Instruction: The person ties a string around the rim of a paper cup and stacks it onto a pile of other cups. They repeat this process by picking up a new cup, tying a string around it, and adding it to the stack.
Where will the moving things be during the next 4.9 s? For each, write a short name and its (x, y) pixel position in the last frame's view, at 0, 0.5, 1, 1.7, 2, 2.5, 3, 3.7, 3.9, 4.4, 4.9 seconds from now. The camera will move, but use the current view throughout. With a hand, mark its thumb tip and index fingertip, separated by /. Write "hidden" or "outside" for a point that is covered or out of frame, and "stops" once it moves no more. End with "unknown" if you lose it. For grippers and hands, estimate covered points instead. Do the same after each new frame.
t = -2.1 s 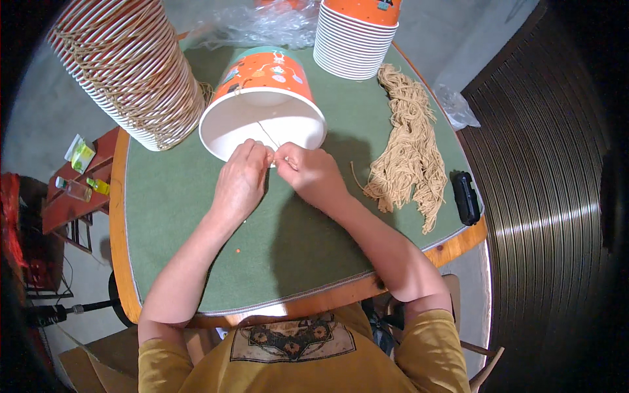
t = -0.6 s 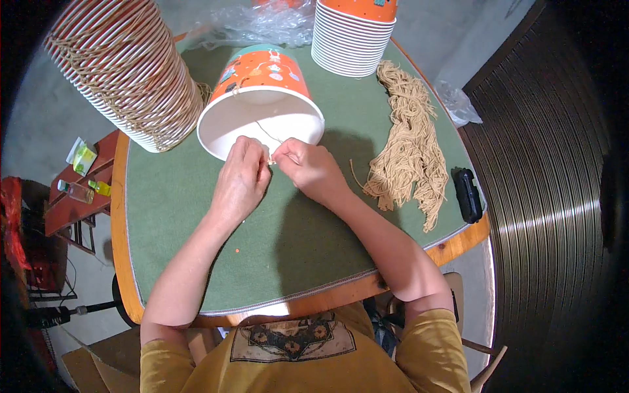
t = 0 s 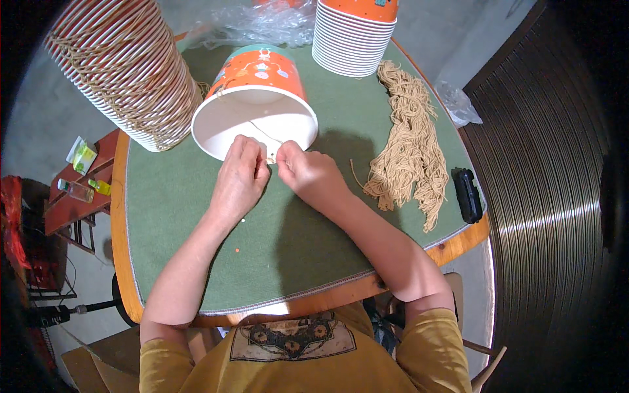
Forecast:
orange paper cup: (255, 102) (253, 103) (252, 104) (250, 103) (251, 104) (252, 104) (236, 100) (232, 137) stops
tan twine string: (267, 136) (268, 138) (271, 144) (264, 144) (266, 144) (262, 146) (301, 96) (257, 128) (244, 121) (246, 128) (270, 149)
left hand: (261, 165)/(257, 159) (260, 162)/(256, 158) (265, 157)/(260, 155) (261, 168)/(266, 154) (267, 168)/(269, 159) (268, 170)/(272, 146) (237, 170)/(240, 152) (207, 194)/(211, 179) (210, 192)/(213, 182) (209, 203)/(213, 191) (204, 200)/(212, 191)
right hand: (283, 163)/(287, 158) (286, 167)/(289, 162) (284, 173)/(288, 170) (279, 174)/(284, 170) (281, 173)/(286, 169) (282, 179)/(287, 173) (306, 117)/(305, 110) (282, 154)/(275, 139) (281, 159)/(272, 151) (282, 178)/(280, 170) (283, 189)/(275, 184)

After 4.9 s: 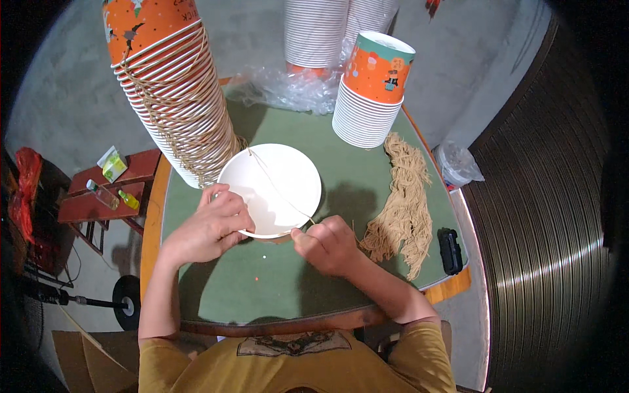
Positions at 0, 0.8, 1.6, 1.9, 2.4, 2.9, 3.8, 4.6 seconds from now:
orange paper cup: (269, 194) (270, 208) outside hidden outside (145, 0) (151, 11) (151, 11)
tan twine string: (292, 205) (330, 178) hidden hidden outside (139, 24) (161, 65) (161, 65)
orange paper cup: (379, 68) (379, 68) (379, 68) (379, 68) (379, 68) (379, 68) (377, 70) (403, 23)
left hand: (239, 237)/(248, 231) (233, 239)/(232, 226) (89, 89)/(97, 46) unknown
right hand: (299, 237)/(295, 234) (331, 208)/(341, 205) outside unknown

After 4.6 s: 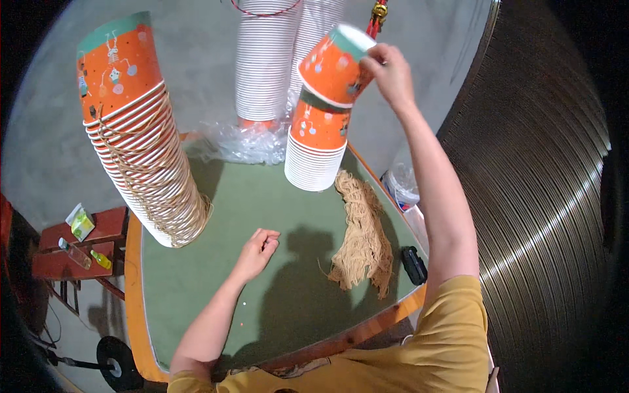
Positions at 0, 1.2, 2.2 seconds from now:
orange paper cup: (338, 65) (258, 206) (273, 216)
left hand: (275, 241)/(276, 235) (220, 218)/(225, 213) (242, 253)/(251, 241)
right hand: (365, 63)/(370, 58) (311, 262)/(316, 255) (307, 243)/(306, 227)

